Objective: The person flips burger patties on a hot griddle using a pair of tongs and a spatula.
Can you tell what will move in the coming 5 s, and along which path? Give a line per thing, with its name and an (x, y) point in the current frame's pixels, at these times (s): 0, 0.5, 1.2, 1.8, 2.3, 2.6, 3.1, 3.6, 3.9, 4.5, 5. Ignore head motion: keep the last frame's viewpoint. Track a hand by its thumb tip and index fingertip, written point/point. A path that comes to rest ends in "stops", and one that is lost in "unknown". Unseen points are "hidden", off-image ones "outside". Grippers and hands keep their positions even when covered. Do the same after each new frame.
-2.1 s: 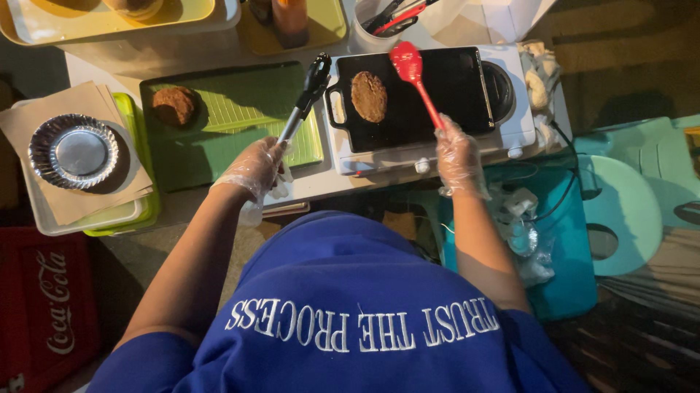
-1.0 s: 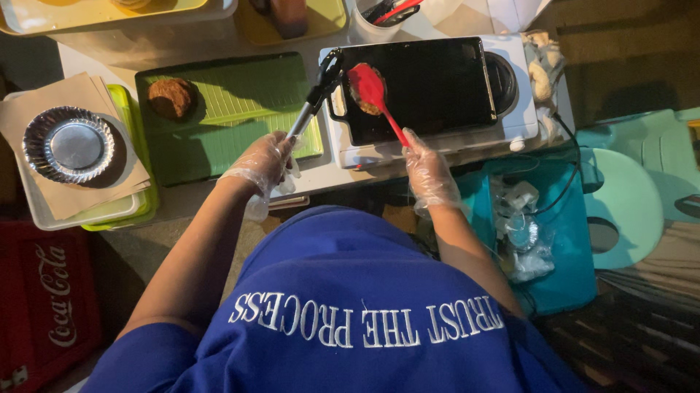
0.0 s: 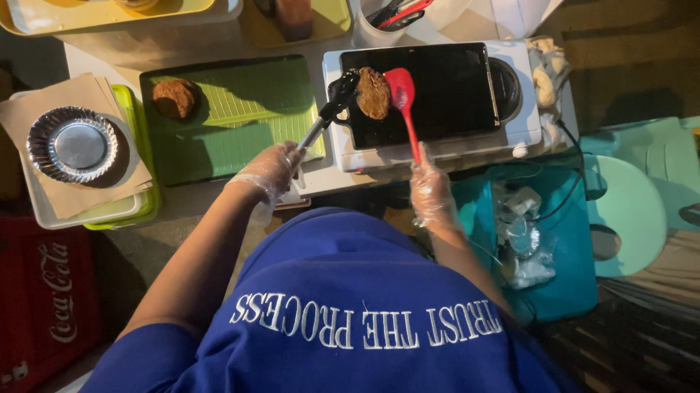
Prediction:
black-tipped metal tongs: (327, 114) (326, 111) (324, 110) (339, 120) (333, 111) (335, 110) (334, 107) (328, 105) (322, 101) (327, 107) (327, 110)
red silicone spatula: (407, 114) (382, 125) (402, 115) (427, 98) (425, 110) (399, 115) (417, 107) (397, 108) (391, 108) (392, 130) (398, 129)
oval browned burger patty: (372, 93) (370, 96) (392, 92) (392, 87) (379, 96) stops
right hand: (417, 168)/(423, 144) (395, 172)/(395, 159) (419, 171)/(425, 147) (445, 150)/(449, 130) (436, 174)/(441, 152) (423, 164)/(420, 154) (429, 157)/(433, 145) (415, 153)/(416, 129) (414, 152)/(410, 127) (413, 179)/(410, 155) (417, 171)/(419, 147)

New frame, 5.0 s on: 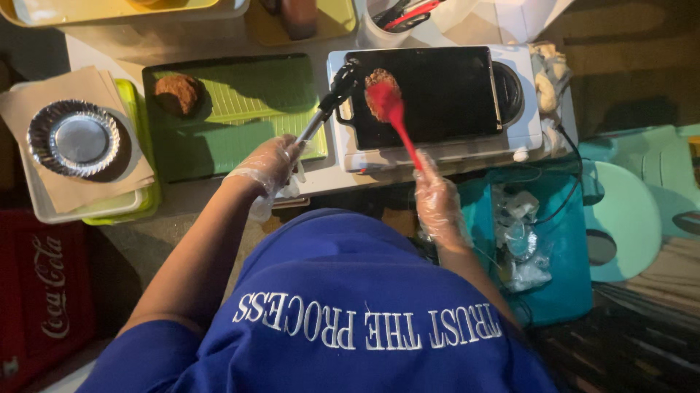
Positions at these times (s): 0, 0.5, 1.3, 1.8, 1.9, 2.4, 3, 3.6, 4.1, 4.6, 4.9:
red silicone spatula: (398, 124) (391, 125) (432, 108) (431, 110) (431, 109) (415, 128) (388, 127) (435, 102) (429, 99) (406, 111) (388, 122)
oval browned burger patty: (382, 94) (382, 94) (382, 94) (382, 94) (382, 94) (383, 100) (381, 97) (431, 69) (386, 89) (380, 93) (376, 99)
right hand: (417, 167)/(419, 142) (413, 177)/(411, 152) (437, 163)/(444, 135) (438, 156)/(443, 138) (437, 159)/(443, 133) (419, 169)/(422, 152) (392, 174)/(393, 154) (440, 161)/(448, 132) (443, 159)/(448, 139) (424, 159)/(425, 146) (406, 168)/(404, 158)

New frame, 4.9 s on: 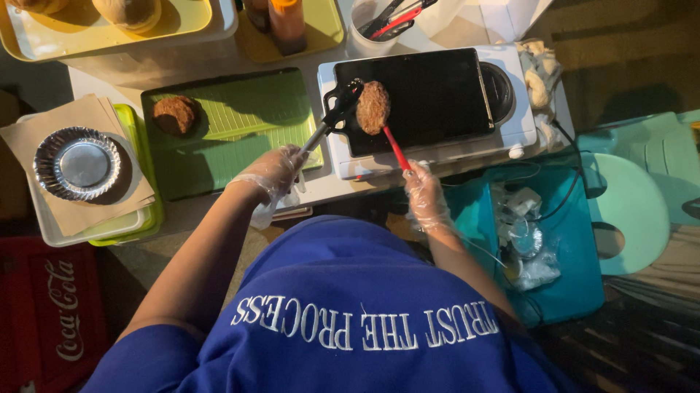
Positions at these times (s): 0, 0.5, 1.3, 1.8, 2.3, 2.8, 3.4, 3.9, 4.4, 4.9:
black-tipped metal tongs: (330, 119) (314, 110) (336, 128) (329, 118) (312, 112) (312, 113) (314, 110) (317, 115) (320, 110) (322, 105)
red silicone spatula: (386, 129) (426, 114) (444, 96) (416, 131) (487, 93) (401, 97) (459, 115) (491, 118) (416, 139) (503, 84)
oval browned burger patty: (373, 107) (409, 89) (393, 88) (365, 100) (360, 97) stops
left hand: (308, 154)/(305, 158) (291, 151)/(292, 156) (310, 163)/(308, 163) (305, 153)/(302, 159) (290, 156)/(287, 160) (291, 152)/(290, 161) (290, 151)/(292, 155) (294, 155)/(296, 156) (294, 150)/(297, 156) (298, 145)/(298, 153)
right hand: (406, 173)/(403, 163) (435, 166)/(434, 153) (467, 150)/(467, 133) (442, 190)/(440, 176) (497, 142)/(499, 125) (423, 136)/(424, 121) (464, 156)/(464, 147) (495, 162)/(493, 157) (425, 187)/(428, 180) (503, 133)/(509, 117)

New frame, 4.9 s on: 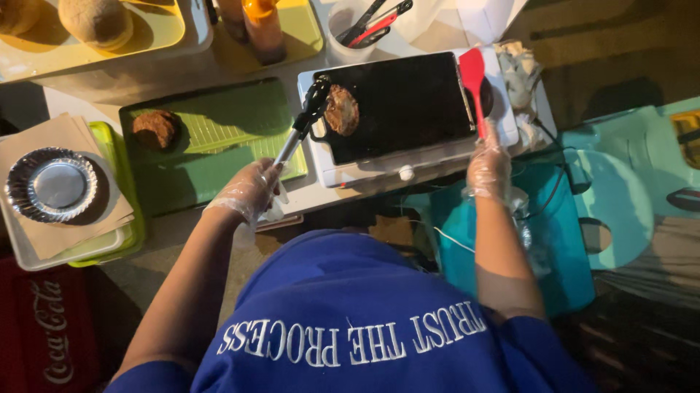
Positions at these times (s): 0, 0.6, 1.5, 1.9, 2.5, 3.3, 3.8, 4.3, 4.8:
black-tipped metal tongs: (301, 124) (297, 128) (301, 137) (302, 136) (305, 130) (282, 122) (280, 125) (290, 128) (293, 131)
red silicone spatula: (477, 95) (465, 104) (370, 127) (352, 133) (380, 117) (357, 117) (347, 135) (374, 109) (371, 106)
left hand: (278, 166)/(280, 173) (282, 170)/(285, 174) (288, 178)/(286, 180) (288, 179)/(287, 183) (289, 173)/(289, 174) (271, 168)/(274, 172) (267, 172)/(271, 173) (278, 172)/(278, 175) (280, 174)/(277, 177)
right hand: (481, 142)/(485, 126) (469, 147)/(473, 125) (386, 171)/(385, 151) (372, 178)/(364, 175) (400, 165)/(397, 151) (391, 157)/(383, 133) (381, 170)/(373, 146) (394, 152)/(392, 125) (388, 158)/(386, 129)

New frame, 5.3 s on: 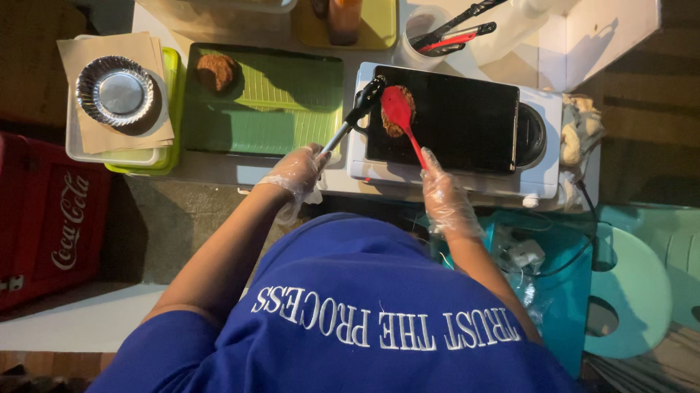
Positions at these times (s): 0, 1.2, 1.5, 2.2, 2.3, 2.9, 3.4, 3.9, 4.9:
black-tipped metal tongs: (352, 118) (358, 129) (364, 123) (352, 104) (350, 115) (369, 130) (361, 123) (365, 123) (380, 125)
red silicone spatula: (408, 129) (406, 139) (405, 141) (431, 144) (441, 140) (431, 140) (412, 139) (413, 154) (426, 154)
oval browned burger patty: (397, 111) (403, 109) (402, 111) (428, 116) (428, 116) (413, 117) (402, 114) (403, 115) (415, 115)
left hand: (327, 155)/(323, 158) (330, 167)/(326, 163) (334, 163)/(330, 157) (327, 149)/(330, 149) (326, 158)/(328, 155) (340, 161)/(334, 160) (331, 158)/(329, 162) (337, 158)/(332, 158) (347, 159)/(344, 158)
right hand: (425, 175)/(426, 151) (408, 184)/(416, 165) (404, 188)/(404, 183) (447, 208)/(448, 179) (456, 204)/(459, 178) (446, 195)/(442, 175) (428, 191)/(431, 183) (447, 195)/(441, 200) (456, 192)/(442, 195)

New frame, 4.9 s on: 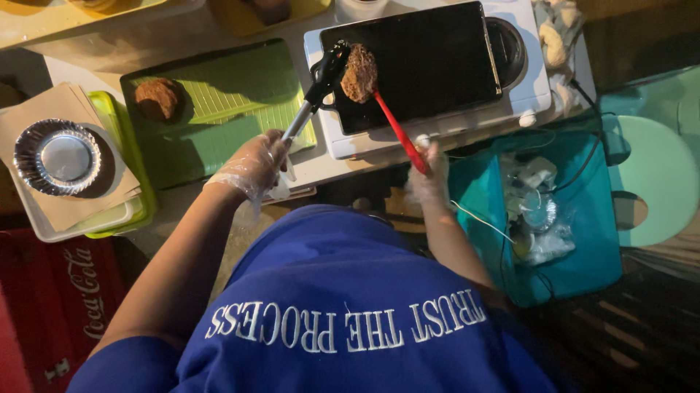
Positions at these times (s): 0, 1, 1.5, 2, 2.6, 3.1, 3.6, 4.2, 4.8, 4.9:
black-tipped metal tongs: (313, 96) (310, 98) (298, 91) (186, 103) outside outside outside outside stops
red silicone spatula: (386, 110) (377, 95) (382, 89) (292, 74) (121, 131) (114, 128) (128, 127) (150, 127) (165, 118) (163, 117)
oval browned burger patty: (359, 73) (357, 69) (359, 65) (258, 54) (85, 117) (80, 114) (90, 110) (119, 114) stops
left hand: (289, 143)/(290, 142) (290, 141)/(287, 140) (278, 139)/(277, 138) (197, 165)/(199, 156) (4, 204)/(19, 193) outside outside outside outside outside
right hand: (428, 140)/(415, 147) (403, 149)/(403, 130) (408, 135)/(406, 128) (333, 124)/(331, 112) (163, 161)/(166, 149) (153, 163)/(162, 152) (170, 158)/(164, 155) (186, 155)/(183, 167) (188, 149)/(201, 143) (181, 171)/(181, 151)

